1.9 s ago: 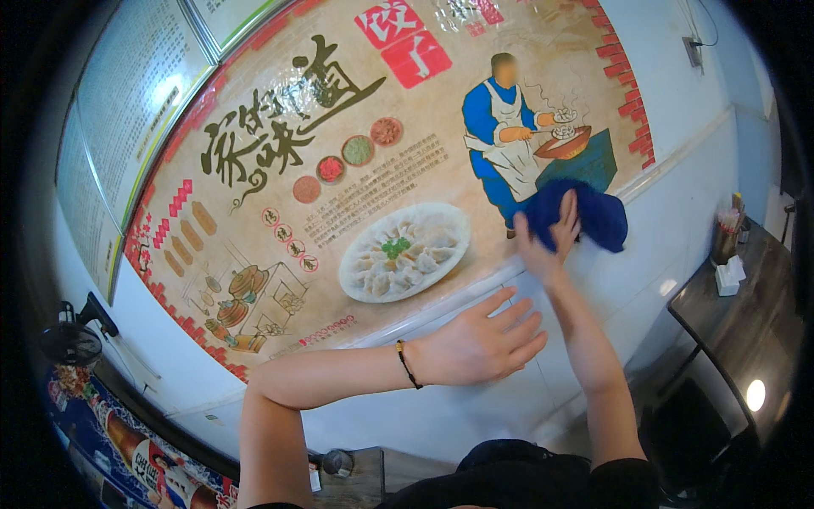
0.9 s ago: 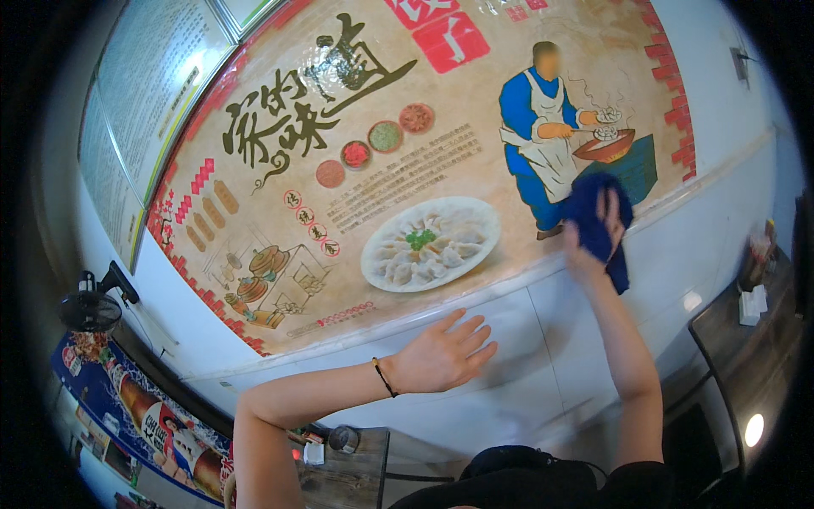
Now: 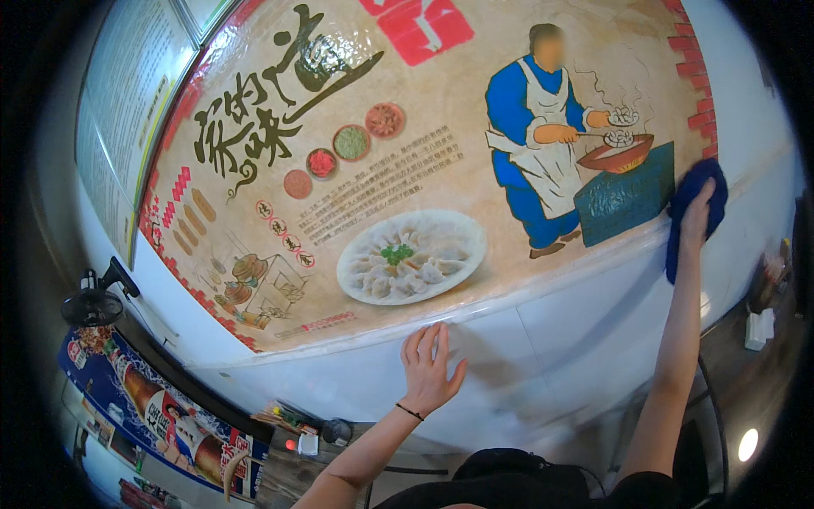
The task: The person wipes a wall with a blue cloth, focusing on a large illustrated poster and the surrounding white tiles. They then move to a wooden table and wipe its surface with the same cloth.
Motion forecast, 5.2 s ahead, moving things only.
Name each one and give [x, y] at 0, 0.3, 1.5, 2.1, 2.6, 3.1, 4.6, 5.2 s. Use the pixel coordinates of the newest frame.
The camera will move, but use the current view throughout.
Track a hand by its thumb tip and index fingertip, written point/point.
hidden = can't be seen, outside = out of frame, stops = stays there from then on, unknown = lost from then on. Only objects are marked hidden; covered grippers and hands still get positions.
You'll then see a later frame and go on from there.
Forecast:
blue cloth: [697, 204] [671, 216] [635, 43] [442, 5] [737, 111] [725, 138] [430, 51] [699, 58]
left hand: [461, 362]/[445, 328] [458, 360]/[440, 328] [460, 349]/[445, 323] [458, 350]/[444, 325] [466, 344]/[454, 319] stops
right hand: [707, 178]/[704, 175] [667, 195]/[678, 186] [624, 24]/[630, 27] outside [731, 101]/[733, 86] [728, 107]/[735, 111] outside [678, 29]/[690, 32]

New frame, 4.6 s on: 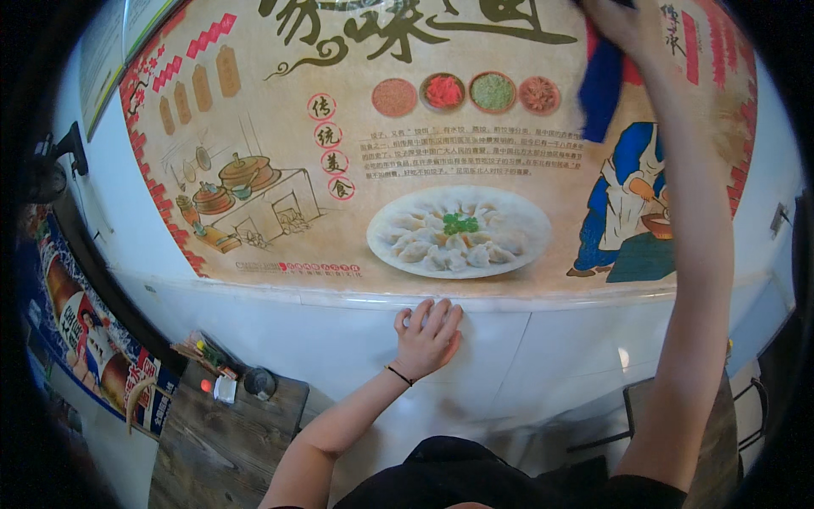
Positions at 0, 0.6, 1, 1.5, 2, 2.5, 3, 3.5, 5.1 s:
blue cloth: [603, 66] [739, 184] [679, 261] [472, 234] [317, 229] [346, 33] [600, 60] [701, 131] [519, 226]
right hand: outside [738, 158]/[742, 163] [682, 245]/[684, 254] [441, 245]/[445, 224] [318, 243]/[307, 231] outside outside [704, 38]/[710, 23] [531, 232]/[528, 204]

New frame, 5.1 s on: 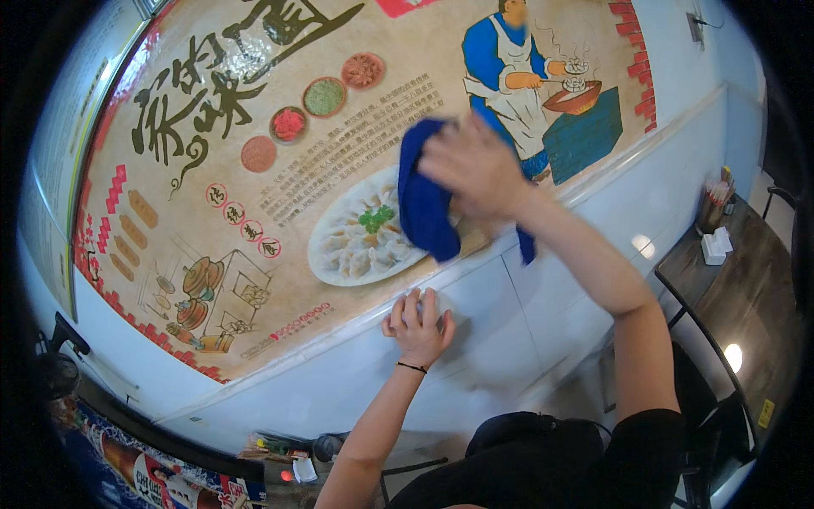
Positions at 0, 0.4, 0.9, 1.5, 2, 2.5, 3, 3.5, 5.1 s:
blue cloth: [435, 188] [600, 27] outside outside outside [640, 39] [642, 68] outside hidden
left hand: [445, 313]/[430, 292] [449, 310]/[433, 288] [449, 312]/[437, 290] [442, 323]/[428, 300] [448, 321]/[434, 301] [444, 318]/[429, 298] [437, 317]/[422, 296] [436, 322]/[421, 300] [449, 331]/[409, 315]
right hand: [452, 186]/[427, 164] [598, 18]/[611, 3] outside outside outside [640, 33]/[648, 24] [634, 56]/[643, 52] outside unknown

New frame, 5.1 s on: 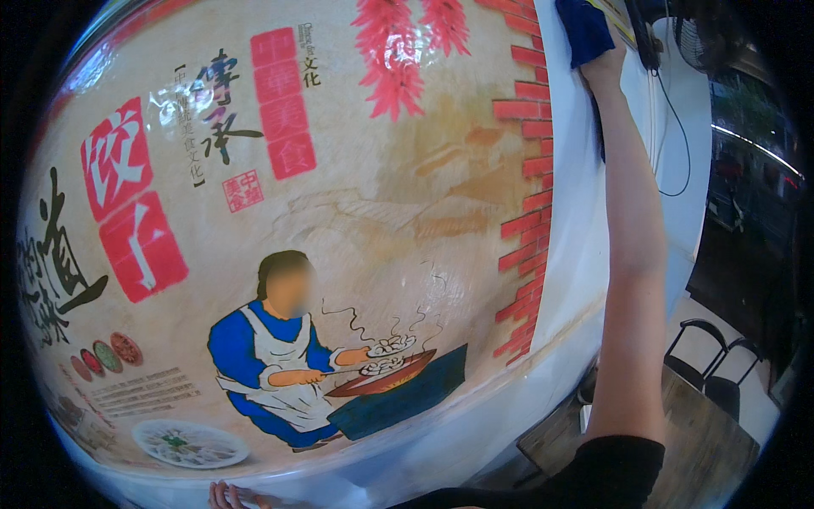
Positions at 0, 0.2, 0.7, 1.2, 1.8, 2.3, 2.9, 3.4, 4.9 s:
blue cloth: [586, 31] [593, 25] [618, 49] [622, 47] [563, 35] [534, 425] [462, 471] outside [425, 504]
left hand: [266, 502]/[227, 485] [264, 502]/[226, 486] [264, 506]/[224, 490] [262, 500]/[225, 485] [264, 494]/[232, 479] [268, 486]/[253, 476] stops
right hand: [584, 15]/[577, 6] [579, 23]/[588, 10] [621, 29]/[627, 30] [611, 31]/[623, 41] [549, 30]/[555, 16] [538, 399]/[531, 390] [467, 446]/[476, 441] [447, 462]/[454, 458] [405, 494]/[422, 487]

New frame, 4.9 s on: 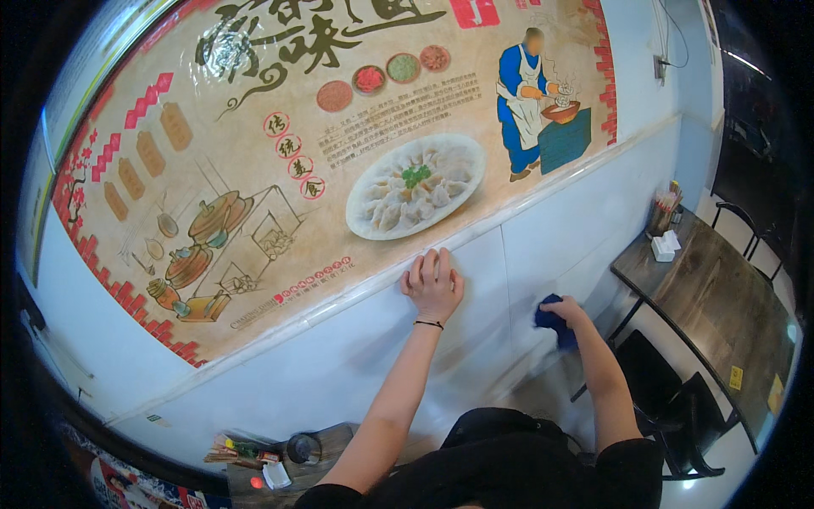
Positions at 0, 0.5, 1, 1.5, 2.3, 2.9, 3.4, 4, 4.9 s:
blue cloth: [555, 319] [576, 239] [500, 88] [499, 81] outside [639, 82] [624, 141] [529, 193] [378, 413]
left hand: [445, 275]/[440, 252] [445, 276]/[440, 253] [437, 280]/[432, 257] [426, 291]/[415, 268] [428, 300]/[408, 283] [424, 302]/[405, 283] [422, 292]/[409, 270] [446, 292]/[437, 261] [375, 427]/[368, 424]
right hand: [539, 307]/[547, 306] [582, 216]/[585, 210] [476, 119]/[486, 89] [496, 103]/[493, 84] outside [637, 70]/[648, 73] [616, 136]/[622, 136] [511, 202]/[520, 191] [363, 394]/[361, 386]

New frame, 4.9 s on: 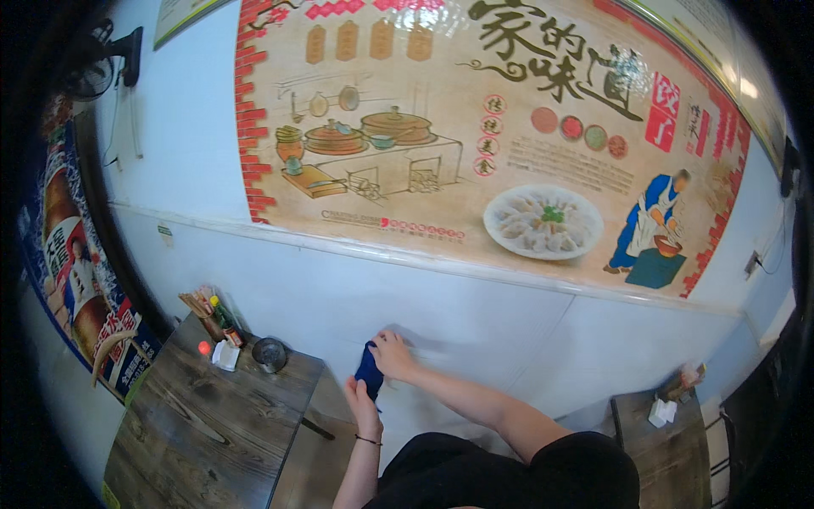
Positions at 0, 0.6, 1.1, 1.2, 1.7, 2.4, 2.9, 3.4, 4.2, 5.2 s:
blue cloth: [369, 370] [373, 374] [382, 352] [362, 337] [395, 162] [448, 58] [447, 220] [318, 223] [273, 136] [614, 112]
left hand: [360, 379]/[351, 373] [354, 364]/[374, 366] [356, 346]/[369, 336] [342, 329]/[354, 315] [396, 149]/[390, 131] [488, 53]/[475, 39] [472, 237]/[473, 223] [324, 202]/[306, 196] [292, 105]/[284, 101] [663, 117]/[654, 104]
right hand: [370, 347]/[372, 341] [369, 379]/[368, 376] [401, 377]/[397, 354] [425, 362]/[424, 337] [562, 298]/[586, 283] [545, 296]/[573, 282] [553, 292]/[579, 277] [550, 293]/[572, 280] stops

